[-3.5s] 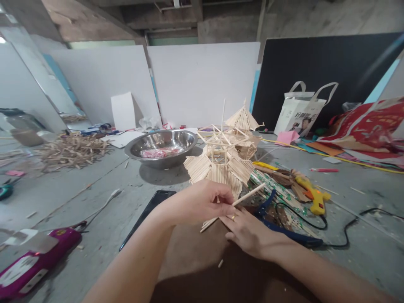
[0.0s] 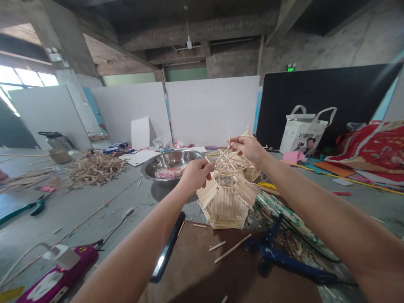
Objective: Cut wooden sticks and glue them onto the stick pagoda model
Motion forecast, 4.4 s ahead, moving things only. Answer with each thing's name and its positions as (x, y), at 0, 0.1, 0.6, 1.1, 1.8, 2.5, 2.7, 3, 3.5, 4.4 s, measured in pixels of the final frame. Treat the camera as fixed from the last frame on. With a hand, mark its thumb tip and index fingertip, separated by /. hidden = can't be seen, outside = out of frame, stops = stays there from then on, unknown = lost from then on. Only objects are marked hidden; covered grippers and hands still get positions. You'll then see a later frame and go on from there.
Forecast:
thin wooden stick: (220, 157) (220, 158) (220, 158) (220, 158) (222, 159) (226, 151) (227, 148) (217, 150) (217, 149) (221, 151)
left hand: (215, 164)/(212, 175) (215, 164)/(212, 175) (215, 164)/(215, 175) (215, 166)/(215, 176) (217, 166)/(215, 178) (222, 162)/(218, 165) (224, 159)/(219, 165) (218, 155)/(213, 163) (218, 157)/(213, 164) (222, 157)/(218, 164)
right hand: (231, 145)/(227, 143) (231, 145)/(227, 143) (228, 145)/(228, 146) (225, 148)/(229, 149) (228, 145)/(230, 144) (226, 139)/(231, 134) (229, 133)/(232, 131) (262, 133)/(262, 136) (261, 157)/(259, 156) (251, 161)/(250, 161)

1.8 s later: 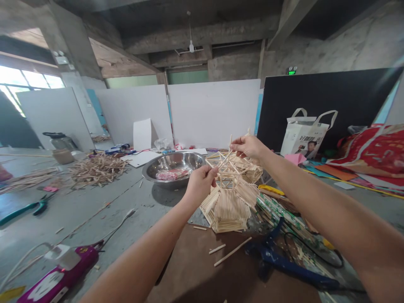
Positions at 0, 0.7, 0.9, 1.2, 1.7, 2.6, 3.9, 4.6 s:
thin wooden stick: (223, 161) (227, 153) (228, 151) (218, 152) (218, 152) (222, 153) stops
left hand: (218, 169)/(216, 180) (223, 164)/(219, 168) (225, 161)/(220, 167) (219, 158)/(214, 165) (219, 160)/(214, 167) (223, 159)/(218, 166) stops
right hand: (229, 148)/(231, 147) (227, 142)/(232, 136) (230, 136)/(233, 134) (263, 136)/(263, 139) (262, 159)/(260, 158) (252, 163)/(251, 164) (249, 173)/(248, 173) (249, 176)/(248, 176)

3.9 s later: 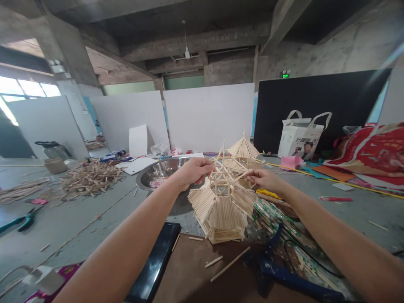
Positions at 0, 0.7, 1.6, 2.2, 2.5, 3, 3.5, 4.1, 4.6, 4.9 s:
right hand: (245, 179)/(244, 179) (245, 182)/(244, 182) (243, 184)/(243, 184) (244, 185)/(243, 185) (245, 185)/(243, 185) (247, 186)/(245, 186) (259, 194)/(255, 193) (271, 199)/(265, 197) stops

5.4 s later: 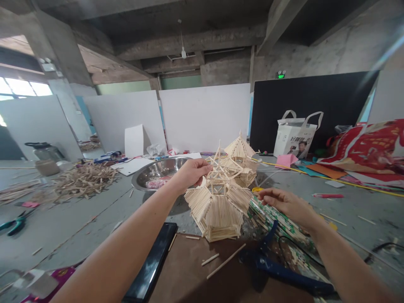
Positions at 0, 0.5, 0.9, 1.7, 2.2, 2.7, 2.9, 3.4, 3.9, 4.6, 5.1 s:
thin wooden stick: (214, 159) (206, 159) (223, 244) (220, 252) (226, 255) (232, 269) (235, 262) (238, 249) (241, 249) (241, 252) (242, 248)
longer wooden stick: (226, 261) (226, 261) (226, 261) (226, 261) (226, 261) (227, 281) (232, 270) (232, 262) (242, 250) (244, 248) (243, 244)
left hand: (213, 168)/(208, 174) (206, 171)/(205, 177) (212, 249)/(211, 255) (215, 261)/(216, 265) (217, 267)/(218, 270) (229, 276)/(227, 275) (227, 273)/(228, 271) (235, 263)/(233, 267) (245, 262)/(248, 268) (246, 265)/(243, 271) (245, 262)/(245, 267)
right hand: (264, 198)/(258, 196) (260, 208)/(257, 210) (237, 257)/(239, 259) (228, 267)/(227, 267) (264, 215)/(266, 216) (250, 246)/(252, 246) (247, 246)/(249, 247) (251, 227)/(243, 229) (251, 219)/(249, 220) (252, 219)/(247, 218) (247, 229)/(241, 222)

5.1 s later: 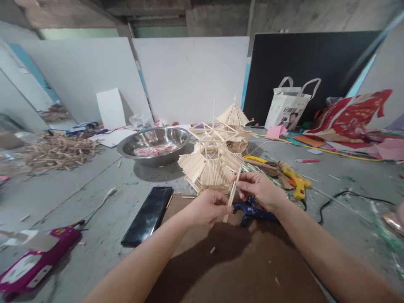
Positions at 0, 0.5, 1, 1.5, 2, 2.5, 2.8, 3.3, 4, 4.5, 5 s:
blue pipe cutter: (254, 211) (254, 211) (254, 211) (252, 210) (288, 180) (272, 167) (268, 172) (268, 177) (247, 185) stops
thin wooden stick: (230, 200) (231, 201) (229, 200) (228, 193) (218, 182) hidden hidden hidden hidden hidden hidden
longer wooden stick: (234, 194) (234, 196) (231, 195) (230, 192) (217, 181) (197, 174) (206, 184) (216, 184) (221, 189) stops
left hand: (233, 209)/(232, 214) (235, 208)/(233, 219) (240, 200)/(239, 212) (234, 196)/(235, 208) (220, 188)/(222, 198) (209, 179)/(212, 187) (217, 186)/(217, 197) (223, 191)/(221, 205) stops
right hand: (236, 185)/(231, 180) (236, 186)/(233, 184) (237, 184)/(233, 183) (267, 216)/(263, 212) (275, 192)/(272, 185) (265, 194)/(250, 180) (256, 198)/(248, 187) (260, 194)/(254, 189) (255, 198)/(245, 181) stops

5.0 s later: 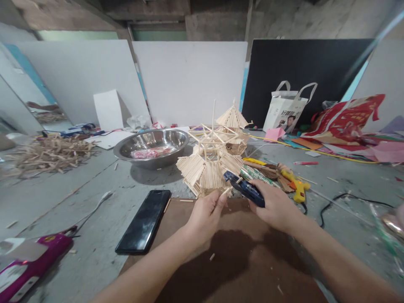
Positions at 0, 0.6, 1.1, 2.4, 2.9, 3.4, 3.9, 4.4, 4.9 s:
left hand: (225, 197)/(224, 210) (225, 195)/(221, 208) (227, 197)/(219, 214) (227, 200)/(219, 214) (227, 195)/(220, 208) (228, 197)/(218, 214) stops

